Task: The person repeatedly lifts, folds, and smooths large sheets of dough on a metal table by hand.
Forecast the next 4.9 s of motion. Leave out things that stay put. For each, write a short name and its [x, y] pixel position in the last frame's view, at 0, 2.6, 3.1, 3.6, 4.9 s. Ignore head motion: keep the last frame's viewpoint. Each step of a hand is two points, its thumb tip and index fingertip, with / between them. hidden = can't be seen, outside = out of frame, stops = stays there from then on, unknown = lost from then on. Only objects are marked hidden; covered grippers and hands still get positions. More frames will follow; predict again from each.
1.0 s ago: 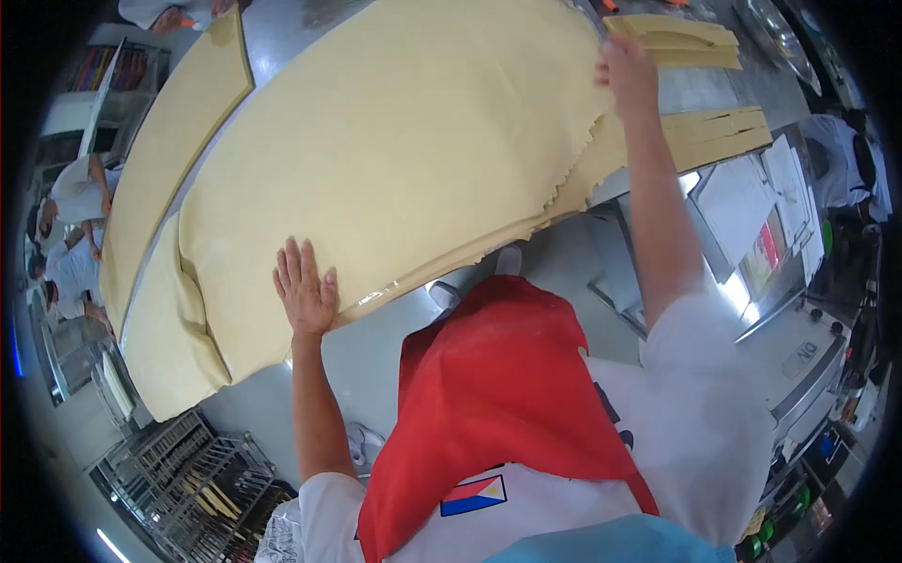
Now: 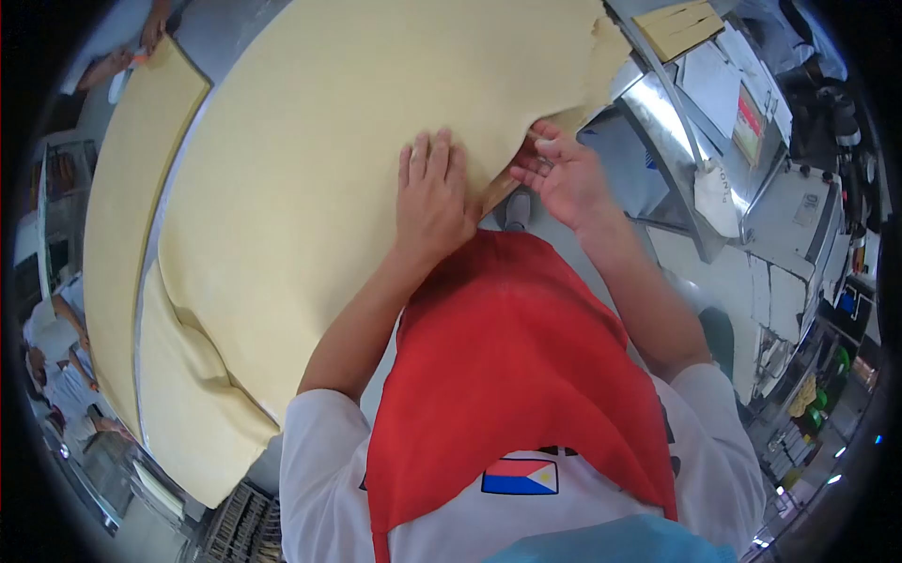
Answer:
large pale yellow dough sheet: [359, 155] hidden [293, 261] [239, 320] [302, 270]

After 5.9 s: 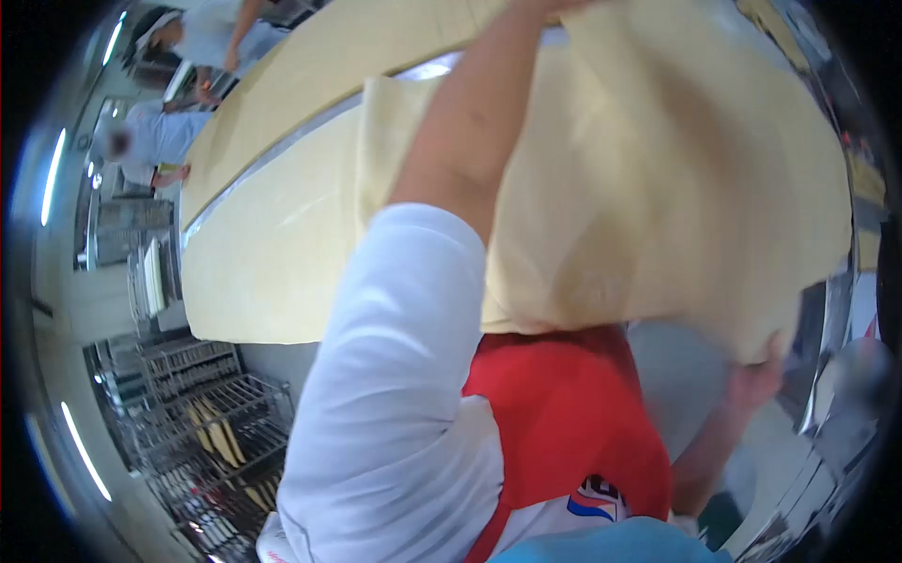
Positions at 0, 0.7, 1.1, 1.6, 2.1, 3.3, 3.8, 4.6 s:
large pale yellow dough sheet: [667, 195] [678, 191] [759, 206] [778, 205] [797, 202] [771, 190] [778, 185] [837, 195]

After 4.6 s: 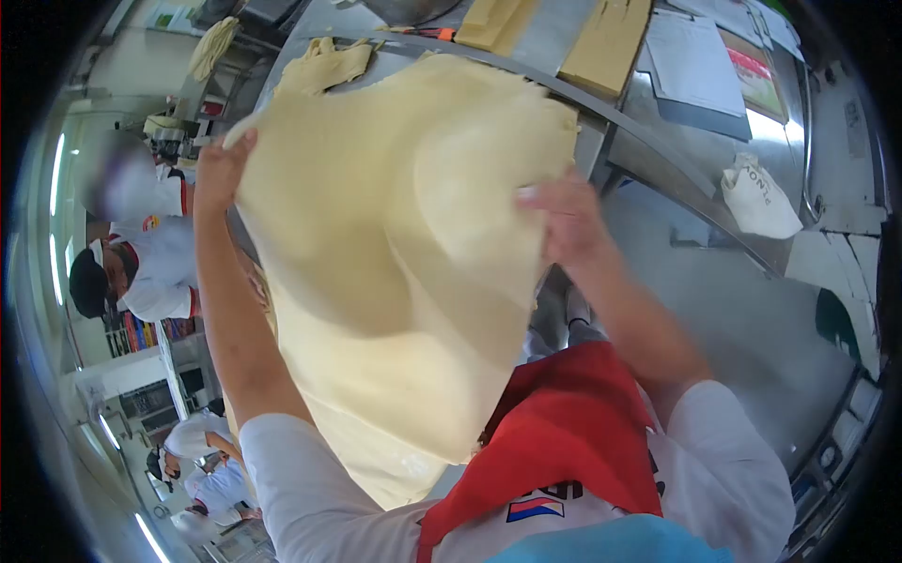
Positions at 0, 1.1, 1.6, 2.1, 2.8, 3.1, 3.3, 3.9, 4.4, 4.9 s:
large pale yellow dough sheet: [402, 260] [439, 267] [431, 306] [402, 329] [384, 344] [385, 350] [386, 350] [381, 354] [363, 365] [392, 381]
left hand: [259, 136]/[259, 146] [315, 230]/[308, 219] [318, 208]/[317, 207] [317, 274]/[301, 267] [277, 295]/[264, 283] [328, 328]/[311, 298] [398, 378]/[394, 343] [413, 386]/[419, 375] [403, 392]/[399, 379] [297, 372]/[282, 358]
right hand: [524, 200]/[509, 156] [566, 300]/[574, 260] [534, 256]/[539, 242] [500, 332]/[495, 310] [452, 384]/[445, 352] [495, 365]/[479, 345] [467, 344]/[457, 329] [496, 371]/[490, 349] [419, 278]/[408, 241] [513, 358]/[518, 326]

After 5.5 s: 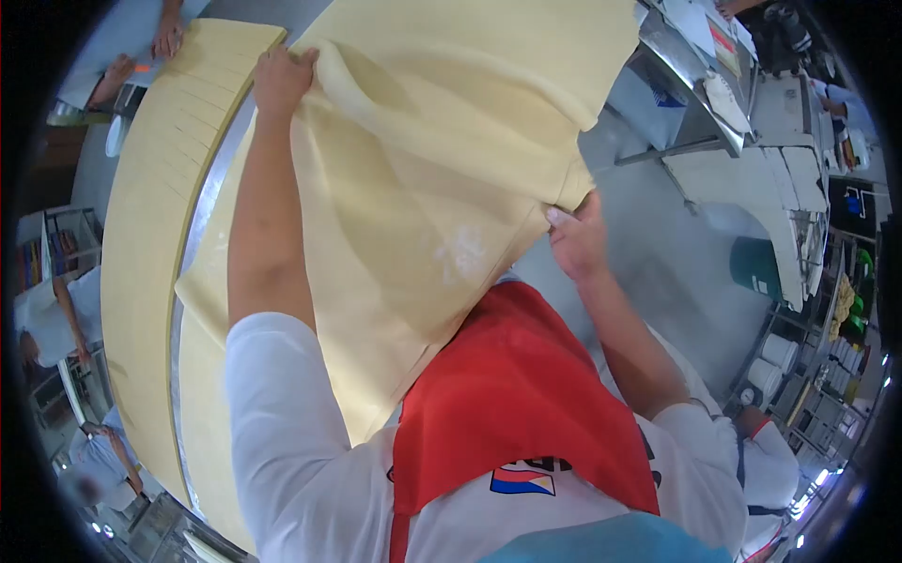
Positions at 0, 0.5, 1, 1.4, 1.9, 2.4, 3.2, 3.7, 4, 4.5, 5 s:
large pale yellow dough sheet: [430, 169] [392, 165] [400, 150] [379, 160] [351, 194] [380, 199] [370, 202] [403, 188] [440, 143] [466, 130] [514, 134]
left hand: [306, 60]/[284, 54] [378, 90]/[358, 56] [288, 90]/[273, 82] [254, 114]/[240, 103] [231, 193]/[210, 184] [241, 221]/[221, 183] [349, 338]/[340, 314] [517, 267]/[493, 208] [542, 195]/[522, 166] [500, 167]/[501, 180] [555, 220]/[541, 189]
right hand: [550, 216]/[568, 175] [538, 208]/[546, 173] [514, 216]/[510, 188] [482, 207]/[491, 175] [456, 298]/[449, 270] [479, 333]/[482, 308] [511, 134]/[503, 92] [590, 121]/[577, 123] [582, 94]/[574, 94] [568, 177]/[558, 162] [553, 196]/[546, 177]

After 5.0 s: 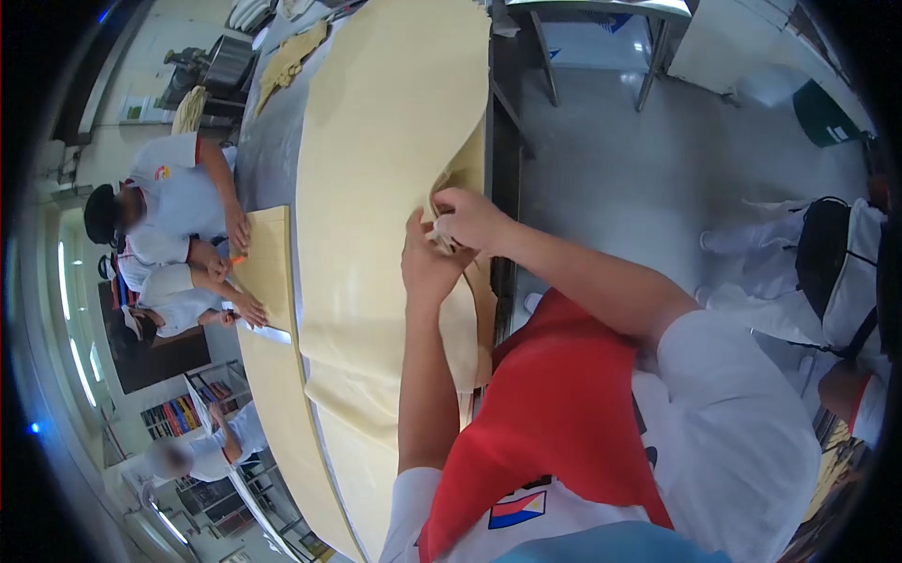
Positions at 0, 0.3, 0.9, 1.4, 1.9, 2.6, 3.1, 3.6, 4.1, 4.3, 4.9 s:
large pale yellow dough sheet: [381, 211] [376, 220] [377, 235] [391, 238] [374, 255] [351, 265] [346, 255] [353, 233] [364, 200] [356, 208] [384, 244]
left hand: [459, 237]/[435, 224] [432, 230]/[420, 221] [430, 233]/[436, 232] [459, 236]/[457, 236] [462, 236]/[457, 238] [448, 206]/[429, 190] [424, 189]/[426, 181] [443, 187]/[443, 182] [453, 186]/[451, 184] [452, 187]/[450, 184] [463, 190]/[464, 190]
right hand: [439, 225]/[437, 212] [461, 204]/[450, 198] [447, 188]/[439, 196] [471, 170]/[463, 170] [467, 131]/[457, 133] [457, 129]/[453, 133] [454, 133]/[436, 139] [452, 100]/[436, 100] [450, 104]/[440, 110] [455, 94]/[443, 96] [452, 117]/[453, 108]

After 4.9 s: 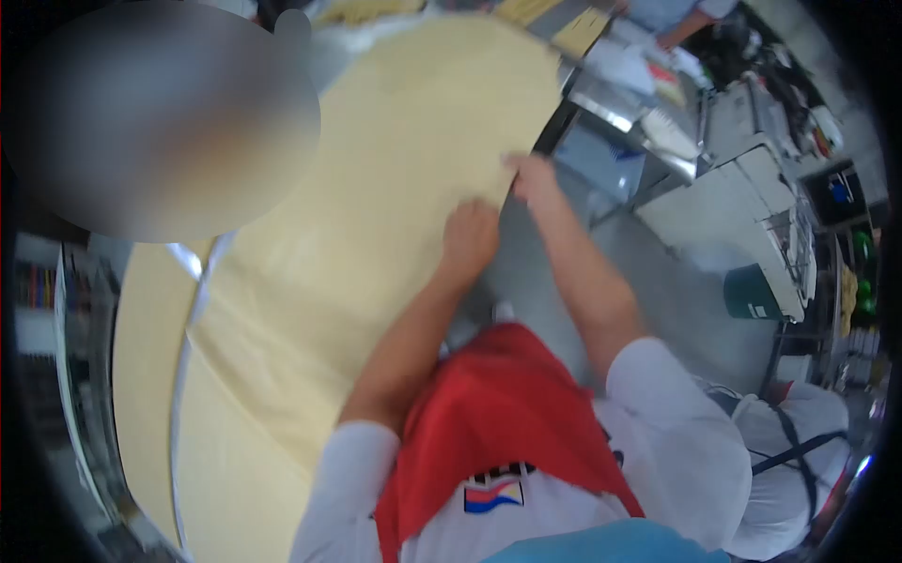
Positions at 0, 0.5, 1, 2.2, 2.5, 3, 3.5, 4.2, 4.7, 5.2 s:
large pale yellow dough sheet: [374, 225] [407, 223] [412, 198] [393, 256] [386, 268] [350, 301] [306, 328] [305, 331] [325, 353] [300, 368]
left hand: [490, 221]/[488, 221] [483, 241]/[474, 216] [462, 227]/[456, 227] [434, 292]/[438, 286] [452, 286]/[456, 286] [431, 381]/[434, 384] [324, 362]/[294, 363] [265, 300]/[261, 293] [244, 260]/[227, 255] [208, 317]/[192, 313]
right hand: [504, 156]/[504, 148] [508, 170]/[522, 158] [498, 222]/[485, 222] [481, 186]/[476, 190] [477, 199]/[479, 202] [494, 235]/[501, 232] [438, 299]/[428, 264] [425, 315]/[429, 298] [386, 410]/[391, 386] [377, 414]/[384, 398]

